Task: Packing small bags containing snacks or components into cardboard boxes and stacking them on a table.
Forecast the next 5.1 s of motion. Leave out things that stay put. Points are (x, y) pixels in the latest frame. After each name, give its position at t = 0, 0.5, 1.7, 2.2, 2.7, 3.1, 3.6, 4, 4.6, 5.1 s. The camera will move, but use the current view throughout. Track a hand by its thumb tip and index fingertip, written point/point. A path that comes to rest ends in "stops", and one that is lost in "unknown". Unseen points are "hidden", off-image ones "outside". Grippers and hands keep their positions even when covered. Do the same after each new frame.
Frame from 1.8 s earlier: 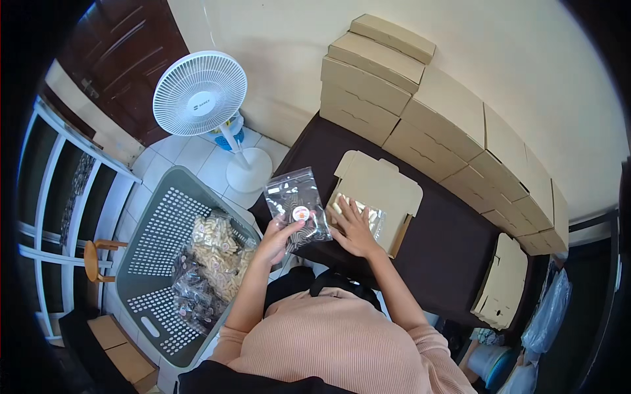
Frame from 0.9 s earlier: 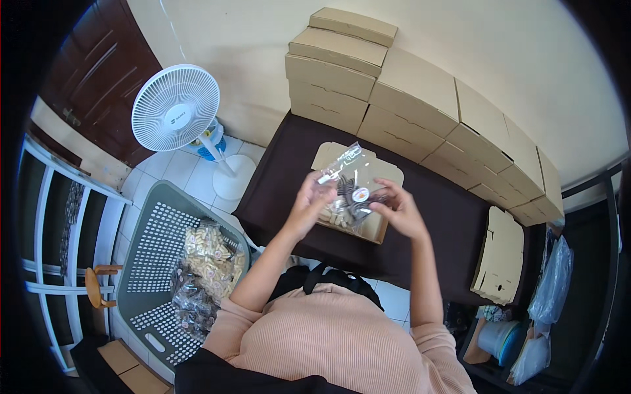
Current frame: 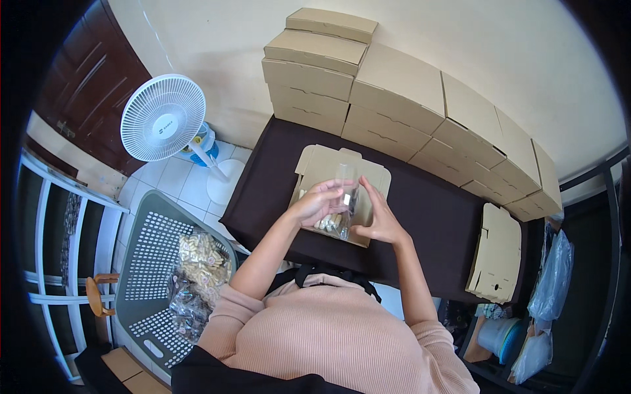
clear bag of dark snacks with round sticker: (343, 209) (345, 209) (355, 196) stops
brown cardboard box with tab lid: (340, 195) (340, 195) (336, 200) (337, 200) (334, 207) (338, 207) (337, 209) (338, 210) (338, 212) (338, 220)
left hand: (342, 192)/(352, 183) (327, 218)/(328, 191) (298, 175)/(294, 169) (301, 188)/(296, 174) (303, 210)/(294, 184) (306, 201)/(294, 188) (296, 188)/(296, 187) (297, 189)/(297, 188) (301, 194)/(296, 196) (298, 206)/(293, 200)
right hand: (350, 232)/(364, 176) (343, 233)/(352, 193) (380, 199)/(387, 190) (377, 209)/(386, 196) (375, 205)/(378, 203) (383, 202)/(383, 209) (384, 206)/(382, 212) (385, 211)/(387, 218) (382, 208)/(383, 217) (379, 223)/(382, 229)

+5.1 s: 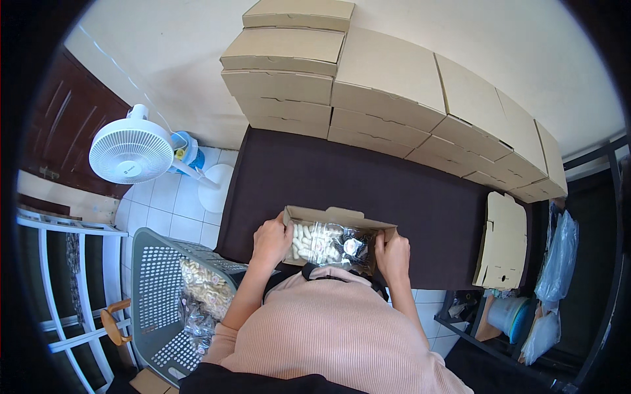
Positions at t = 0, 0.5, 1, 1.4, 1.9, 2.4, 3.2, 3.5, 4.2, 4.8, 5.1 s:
brown cardboard box with tab lid: (335, 236) (333, 241) (332, 243) (332, 241) (331, 235) (331, 233) (332, 232) (333, 233) (336, 208) stops
left hand: (292, 224)/(286, 216) (296, 241)/(287, 213) (294, 246)/(294, 224) (298, 253)/(292, 225) (305, 251)/(296, 218) unknown
right hand: (380, 231)/(383, 235) (379, 245)/(382, 230) (380, 256)/(384, 230) (353, 269)/(370, 240) (339, 267)/(348, 241) (341, 261)/(348, 239) (341, 260)/(347, 239) (342, 261)/(347, 239) (327, 232)/(346, 198) (328, 230)/(340, 197) (328, 229)/(340, 196)

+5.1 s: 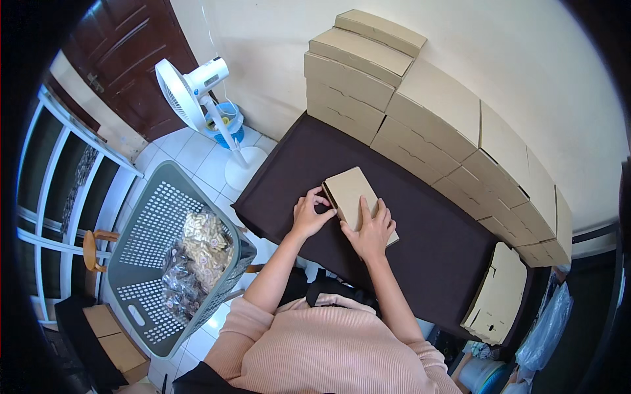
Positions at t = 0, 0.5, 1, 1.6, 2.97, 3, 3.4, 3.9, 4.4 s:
left hand: (334, 212)/(320, 187) (335, 214)/(321, 188) (335, 213)/(320, 188) (335, 213)/(322, 193) (335, 210)/(325, 198) stops

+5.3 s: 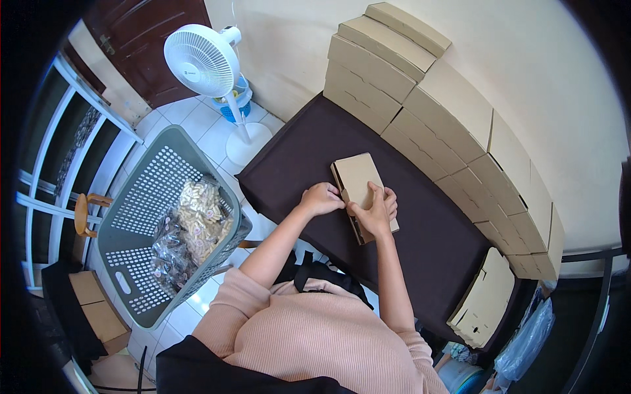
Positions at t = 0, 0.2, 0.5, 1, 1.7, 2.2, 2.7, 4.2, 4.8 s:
brown cardboard box with tab lid: (363, 196) (362, 195) (363, 196) (363, 195) (364, 195) (363, 196) (363, 195) (363, 193) (381, 188)
left hand: (343, 206)/(333, 193) (342, 211)/(339, 206) (345, 217)/(341, 209) (344, 214)/(343, 207) (339, 222)/(344, 214) (342, 217)/(345, 210) (345, 218)/(345, 210) (352, 193)/(339, 192) (367, 186)/(364, 172)
right hand: (348, 207)/(372, 183) (348, 207)/(371, 183) (349, 207)/(371, 184) (351, 206)/(371, 184) (351, 206)/(370, 185) (351, 206)/(371, 185) (351, 209)/(371, 185) (344, 227)/(362, 202) (365, 209)/(398, 181)

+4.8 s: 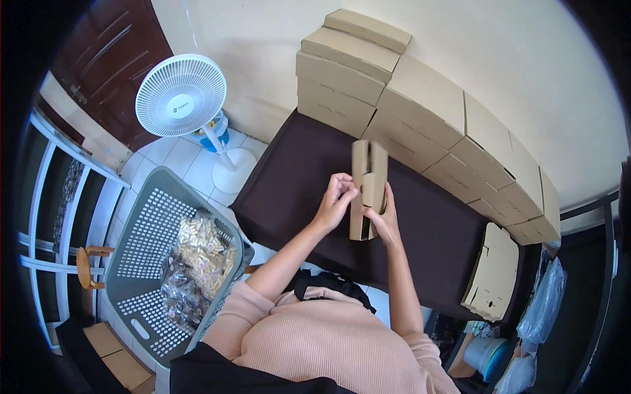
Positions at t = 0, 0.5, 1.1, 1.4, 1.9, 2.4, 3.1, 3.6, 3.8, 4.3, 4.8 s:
brown cardboard box with tab lid: (369, 190) (447, 148) (451, 130) (447, 131) (443, 131) (438, 132) (422, 137) (430, 135) (424, 135) stops
left hand: (355, 191)/(349, 179) (418, 248)/(428, 153) (400, 218)/(428, 141) (393, 222)/(421, 148) (387, 212)/(390, 139) (392, 170)/(374, 126) (389, 163)/(373, 138) (393, 182)/(379, 135) (390, 181)/(376, 134) (385, 181)/(374, 135) (389, 188)/(378, 137)
right hand: (358, 213)/(383, 181) (443, 209)/(464, 155) (420, 184)/(484, 131) (428, 189)/(483, 130) (407, 185)/(482, 131) (393, 185)/(484, 127) (392, 182)/(462, 127) (390, 179)/(466, 128) unknown

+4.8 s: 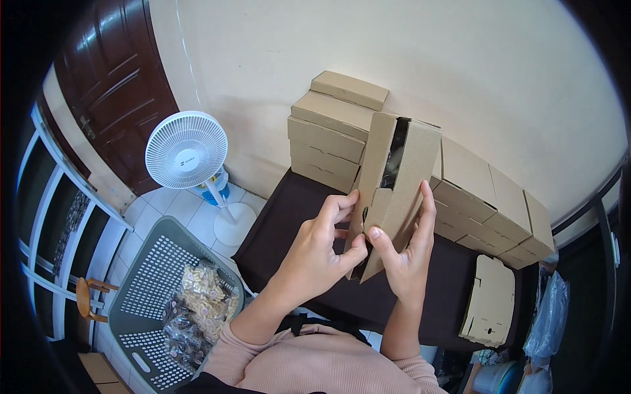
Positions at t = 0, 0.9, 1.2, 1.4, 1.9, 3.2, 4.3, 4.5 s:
brown cardboard box with tab lid: (392, 192) (400, 195) (406, 207) (408, 209) (391, 222) (438, 159) (338, 110) (333, 108)
left hand: (365, 238)/(355, 196) (380, 255)/(375, 214) (377, 263)/(380, 223) (375, 262)/(378, 229) (372, 255)/(357, 212) (429, 196)/(419, 199) (305, 109)/(297, 92) (277, 108)/(261, 93)
right hand: (366, 230)/(424, 184) (370, 235)/(428, 194) (388, 236)/(444, 189) (383, 236)/(442, 196) (368, 236)/(428, 193) (459, 181)/(482, 174) (357, 127)/(389, 119) (366, 148)/(399, 130)

